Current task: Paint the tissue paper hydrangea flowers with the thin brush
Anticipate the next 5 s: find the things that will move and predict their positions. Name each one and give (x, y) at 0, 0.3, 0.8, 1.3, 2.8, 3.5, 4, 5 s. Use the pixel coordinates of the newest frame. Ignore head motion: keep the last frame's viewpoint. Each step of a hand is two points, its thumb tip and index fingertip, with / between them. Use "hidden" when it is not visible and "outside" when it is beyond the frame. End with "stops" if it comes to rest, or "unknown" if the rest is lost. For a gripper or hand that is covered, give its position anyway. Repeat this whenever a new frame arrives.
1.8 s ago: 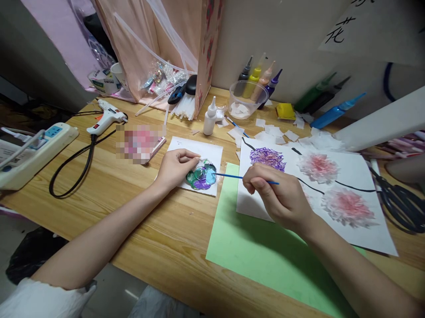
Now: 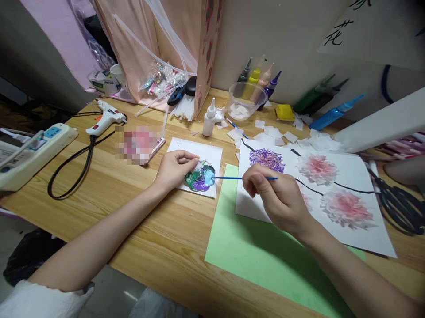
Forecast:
thin blue paintbrush: (243, 178) (243, 182) (244, 181) (252, 182) (252, 185) (254, 193) (255, 191) (259, 187)
small flower-shaped paint palette: (200, 177) (200, 177) (201, 177) (201, 169) (217, 158) stops
left hand: (203, 161)/(199, 161) (203, 161)/(199, 160) (203, 161)/(199, 160) (204, 153)/(198, 153) (215, 143)/(212, 143) stops
right hand: (255, 174)/(252, 196) (255, 175)/(254, 197) (253, 174)/(251, 196) (267, 188)/(255, 190) (265, 201)/(254, 194) (267, 203)/(255, 200) (267, 202)/(256, 198) (272, 200)/(260, 196)

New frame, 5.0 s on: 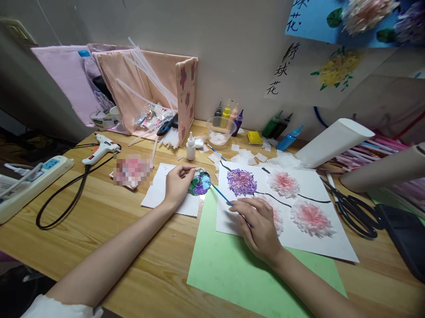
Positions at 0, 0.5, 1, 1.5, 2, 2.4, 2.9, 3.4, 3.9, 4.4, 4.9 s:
thin blue paintbrush: (230, 204) (233, 204) (233, 205) (235, 206) (234, 208) (236, 209) (293, 192) (326, 189) (303, 186) (306, 186) (311, 204)
small flower-shaped paint palette: (199, 181) (199, 182) (200, 182) (200, 182) (199, 182) (199, 183) (205, 188) (236, 216) (235, 217) (235, 216) (233, 212)
left hand: (197, 169)/(195, 169) (197, 169)/(196, 169) (197, 170)/(196, 169) (198, 170)/(196, 169) (197, 170)/(196, 169) (198, 170)/(196, 169) (208, 175)/(203, 174) (243, 199)/(236, 197) (239, 200)/(233, 199) (239, 199)/(234, 198) (236, 195)/(230, 193)
right hand: (242, 215)/(231, 212) (244, 214)/(233, 210) (244, 217)/(234, 211) (245, 219)/(236, 216) (247, 218)/(236, 215) (249, 219)/(237, 216) (316, 205)/(304, 198) (389, 167)/(348, 182) (338, 168)/(313, 183) (342, 170)/(315, 183) (345, 190)/(317, 203)

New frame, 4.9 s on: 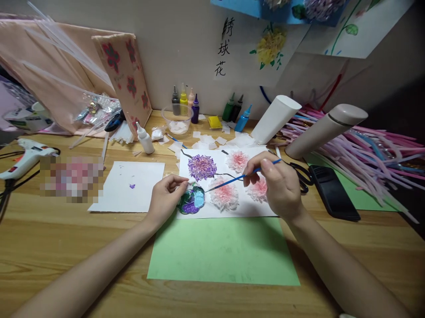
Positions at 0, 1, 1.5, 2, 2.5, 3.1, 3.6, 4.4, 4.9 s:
thin blue paintbrush: (242, 177) (226, 190) (226, 183) (235, 181) (226, 190) (248, 166) (247, 169) (243, 171) (236, 185)
right hand: (263, 158)/(247, 174) (237, 186)/(228, 195) (234, 174)/(231, 185) (244, 169)/(238, 178) (232, 186)/(227, 192) (264, 150)/(249, 162) (258, 157)/(246, 168) (251, 162)/(242, 171) (247, 176)/(235, 184)

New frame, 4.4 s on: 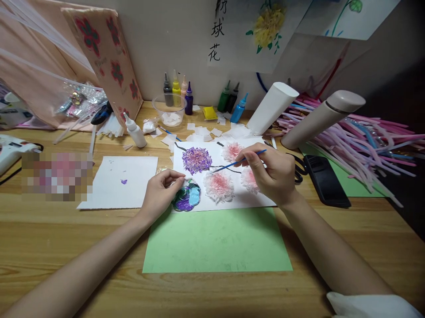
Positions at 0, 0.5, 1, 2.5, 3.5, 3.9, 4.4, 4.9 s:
thin blue paintbrush: (238, 163) (230, 177) (242, 166) (251, 154) (255, 192) (248, 195) (249, 197) (269, 165)
right hand: (245, 153)/(236, 162) (241, 167)/(229, 176) (251, 160)/(238, 169) (266, 147)/(250, 154) (262, 197)/(255, 194) (255, 201)/(248, 197) (255, 202)/(248, 200) (280, 162)/(259, 169)

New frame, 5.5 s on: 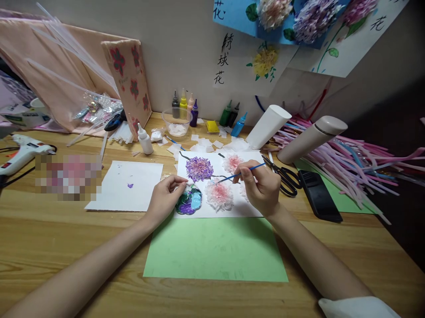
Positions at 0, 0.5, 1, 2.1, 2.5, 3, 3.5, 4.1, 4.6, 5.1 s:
thin blue paintbrush: (239, 174) (237, 174) (248, 175) (238, 175) (233, 179) (235, 178) (246, 179) (223, 192) (237, 177) (233, 178)
right hand: (241, 169)/(235, 176) (240, 169)/(234, 176) (250, 171)/(239, 178) (240, 173)/(234, 179) (233, 177)/(230, 182) (235, 177)/(231, 181) (244, 178)/(234, 183) (223, 193)/(216, 196) (240, 174)/(232, 181) (236, 175)/(229, 181)

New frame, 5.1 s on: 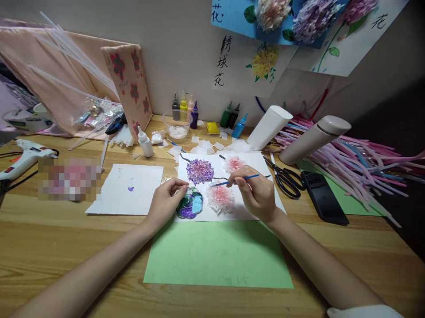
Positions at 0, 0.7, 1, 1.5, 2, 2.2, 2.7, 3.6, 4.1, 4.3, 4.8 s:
thin blue paintbrush: (234, 181) (238, 179) (227, 191) (225, 192) (244, 174) (238, 177) (238, 178) (220, 196) (241, 172) (239, 172) (236, 174)
left hand: (189, 186)/(189, 186) (189, 186)/(189, 186) (189, 186)/(189, 186) (189, 186)/(189, 186) (188, 186)/(189, 186) (189, 186)/(189, 186) (189, 186)/(189, 186) (188, 186)/(188, 185) (180, 181)/(185, 179) (175, 179)/(180, 177) (174, 178)/(178, 178)
right hand: (237, 178)/(230, 184) (243, 175)/(234, 182) (231, 189)/(223, 194) (225, 192)/(219, 196) (246, 170)/(237, 177) (241, 172)/(234, 178) (238, 175)/(231, 180) (225, 197)/(218, 200) (246, 166)/(237, 174) (244, 166)/(234, 174) (241, 168)/(232, 176)

